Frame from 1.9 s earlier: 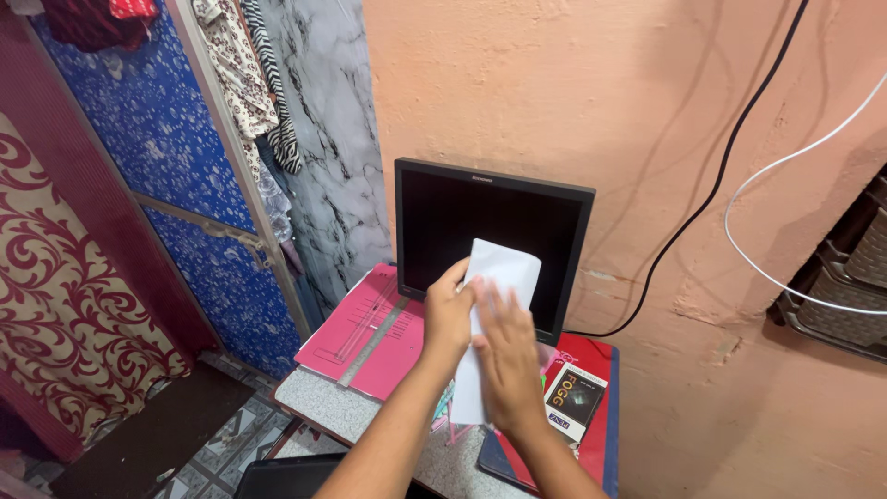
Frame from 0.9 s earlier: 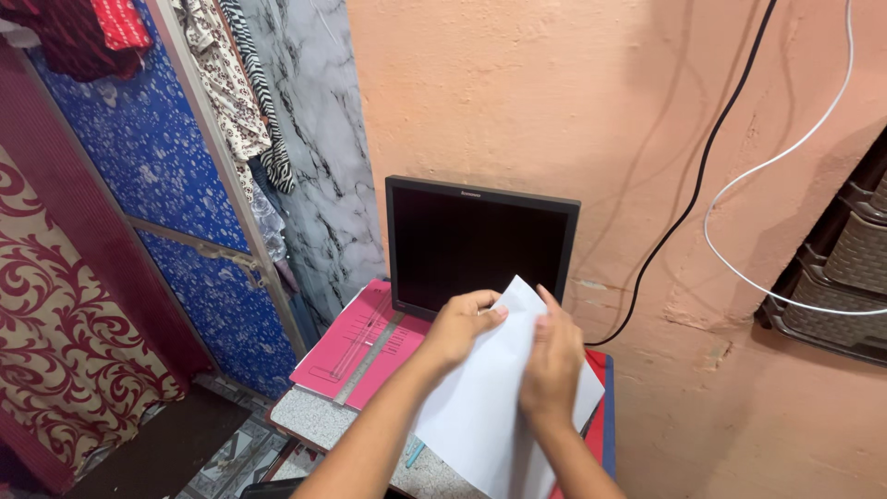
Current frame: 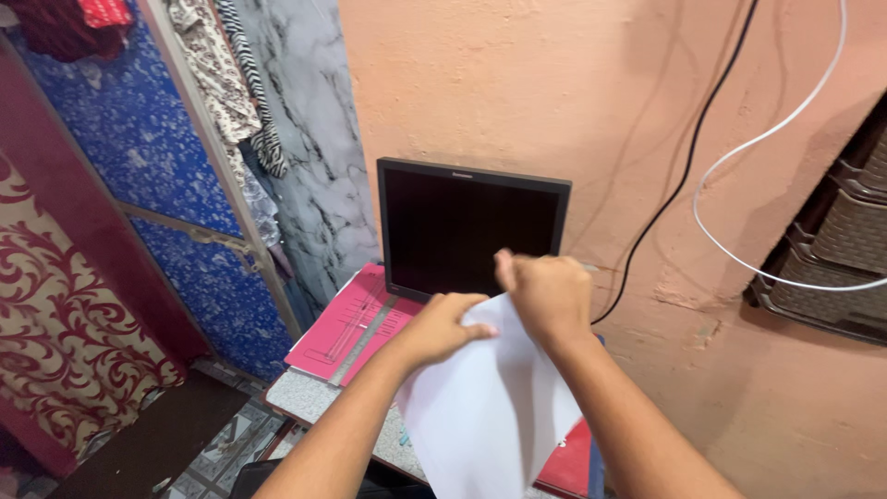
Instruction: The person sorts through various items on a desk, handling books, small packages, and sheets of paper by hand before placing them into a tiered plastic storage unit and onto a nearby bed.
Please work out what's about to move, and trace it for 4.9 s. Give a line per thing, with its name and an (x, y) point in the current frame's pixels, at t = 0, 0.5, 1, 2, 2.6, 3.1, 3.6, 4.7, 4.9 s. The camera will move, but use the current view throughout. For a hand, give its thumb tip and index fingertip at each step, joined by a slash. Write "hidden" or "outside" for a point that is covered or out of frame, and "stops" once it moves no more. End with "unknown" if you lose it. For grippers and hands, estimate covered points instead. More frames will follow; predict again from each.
white paper sheets: (488, 402) (494, 357) (496, 335) (481, 314) (484, 310) (542, 346) (435, 390) outside outside
left hand: (495, 342)/(495, 311) (463, 298)/(468, 295) (434, 288)/(437, 287) (434, 272)/(433, 278) (431, 270)/(429, 279) (510, 333)/(495, 319) (398, 414)/(375, 366) outside outside
right hand: (500, 255)/(513, 281) (539, 283)/(572, 267) (570, 305)/(580, 274) (498, 267)/(512, 241) (507, 275)/(527, 251) (584, 331)/(579, 331) (494, 376)/(488, 372) outside outside

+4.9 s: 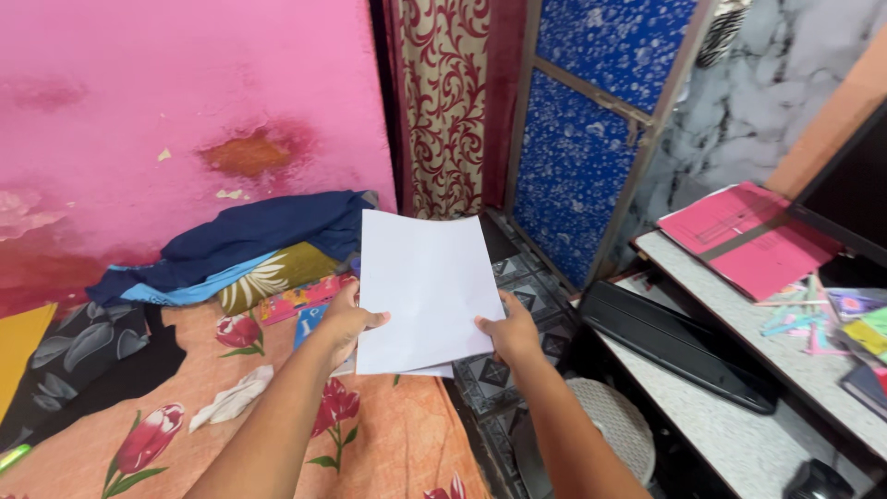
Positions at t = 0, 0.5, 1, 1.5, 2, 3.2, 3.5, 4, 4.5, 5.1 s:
white paper sheets: (427, 294) (405, 311) (347, 319) stops
left hand: (389, 317)/(381, 285) (367, 324)/(361, 303) (281, 330)/(262, 326) (344, 297)/(350, 277) (510, 281)/(517, 263) outside outside (794, 243)/(792, 227) (744, 256)/(742, 244) (719, 255)/(709, 230)
right hand: (477, 320)/(491, 292) (448, 330)/(459, 303) (413, 333)/(417, 309) (406, 312)/(404, 280) (543, 300)/(544, 259) outside outside (881, 294)/(873, 265) (792, 293)/(788, 268) (743, 287)/(743, 258)

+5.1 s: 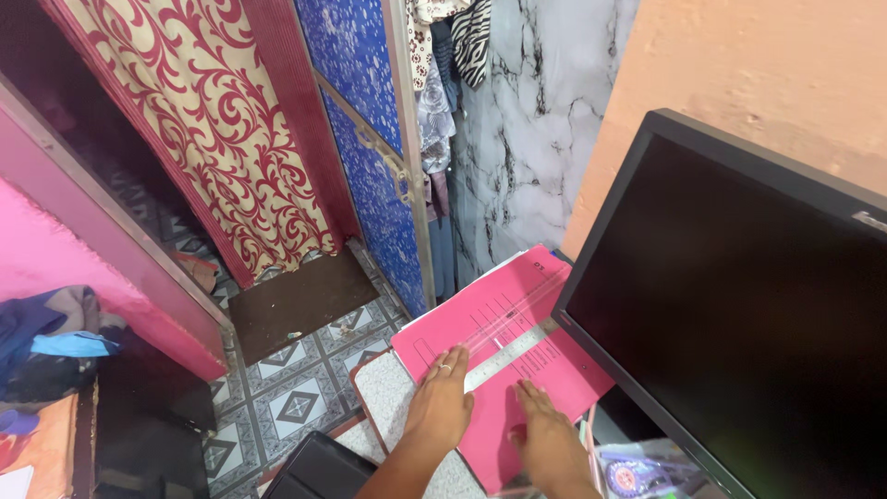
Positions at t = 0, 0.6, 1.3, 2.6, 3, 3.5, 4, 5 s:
pink file folder with papers: (502, 358) (502, 358) (502, 358) (502, 358) (502, 358) (502, 363) (492, 361) (441, 382)
steel ruler: (509, 355) (509, 355) (506, 364) (603, 487) (616, 489) stops
left hand: (468, 396)/(463, 352) (465, 403)/(466, 374) (459, 408)/(448, 384) outside (459, 434)/(446, 409) (462, 405)/(462, 409) (445, 397)/(421, 377) (361, 361)/(367, 335)
right hand: (512, 439)/(522, 386) (494, 473)/(518, 393) (493, 460)/(518, 390) outside (557, 477)/(573, 446) (524, 420)/(534, 428) (549, 426)/(533, 429) (536, 410)/(549, 384)

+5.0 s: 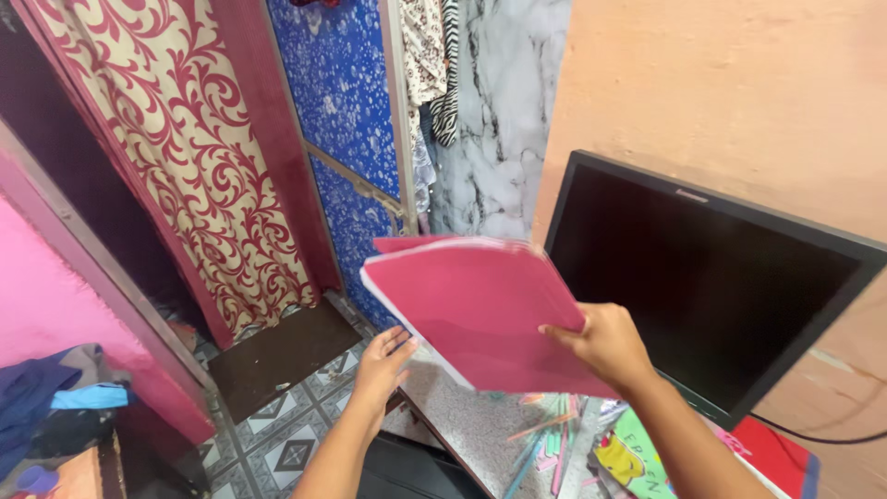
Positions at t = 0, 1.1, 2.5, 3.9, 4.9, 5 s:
pink file folder with papers: (488, 316) (538, 389) (655, 479) outside outside outside
left hand: (410, 340)/(403, 329) (461, 356)/(473, 365) (577, 453)/(576, 416) outside outside outside
right hand: (543, 332)/(547, 318) (611, 356)/(600, 357) (643, 429)/(655, 368) outside outside outside

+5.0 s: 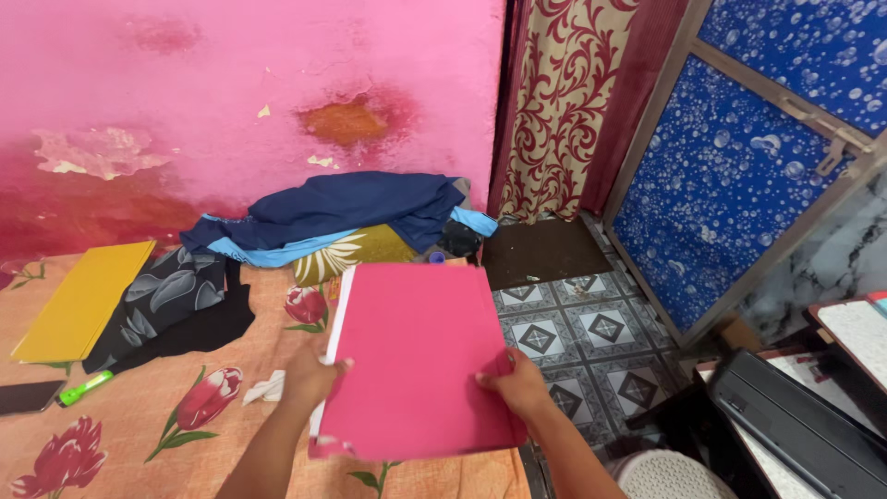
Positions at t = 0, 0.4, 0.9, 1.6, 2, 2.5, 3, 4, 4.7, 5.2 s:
left hand: (352, 363)/(340, 342) (385, 358)/(381, 323) (606, 379)/(596, 360) outside outside outside outside outside outside outside
right hand: (474, 383)/(487, 363) (483, 393)/(485, 357) (617, 420)/(615, 364) outside outside outside outside outside outside (868, 345)/outside

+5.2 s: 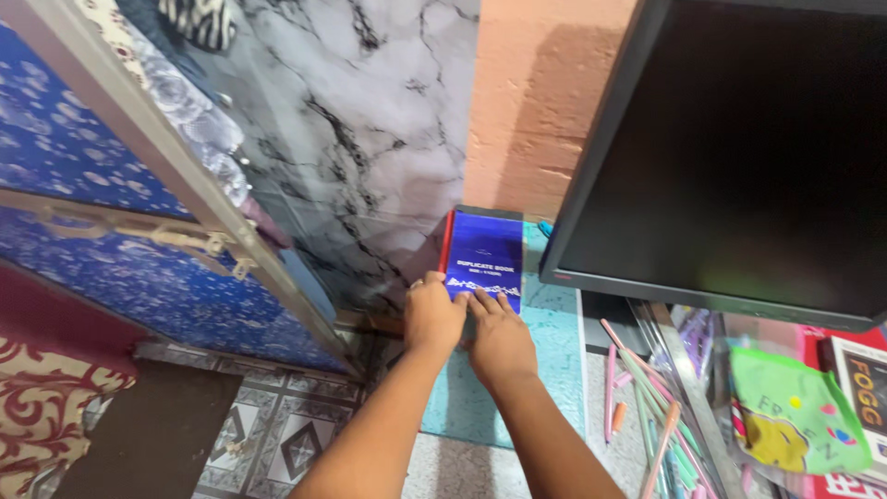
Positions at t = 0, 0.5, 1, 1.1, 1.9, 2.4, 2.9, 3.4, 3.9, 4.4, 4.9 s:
blue duplicate book: (485, 261) (494, 304) (521, 372) (526, 375) (742, 410) outside outside outside hidden outside hidden
left hand: (464, 294)/(444, 274) (471, 321)/(453, 319) (481, 369)/(454, 370) (488, 369)/(470, 370) (620, 383)/(627, 387) outside outside outside outside outside outside
right hand: (468, 346)/(471, 298) (474, 401)/(479, 335) outside/(496, 414) outside/(503, 421) (726, 416)/(677, 357) outside outside outside outside unknown

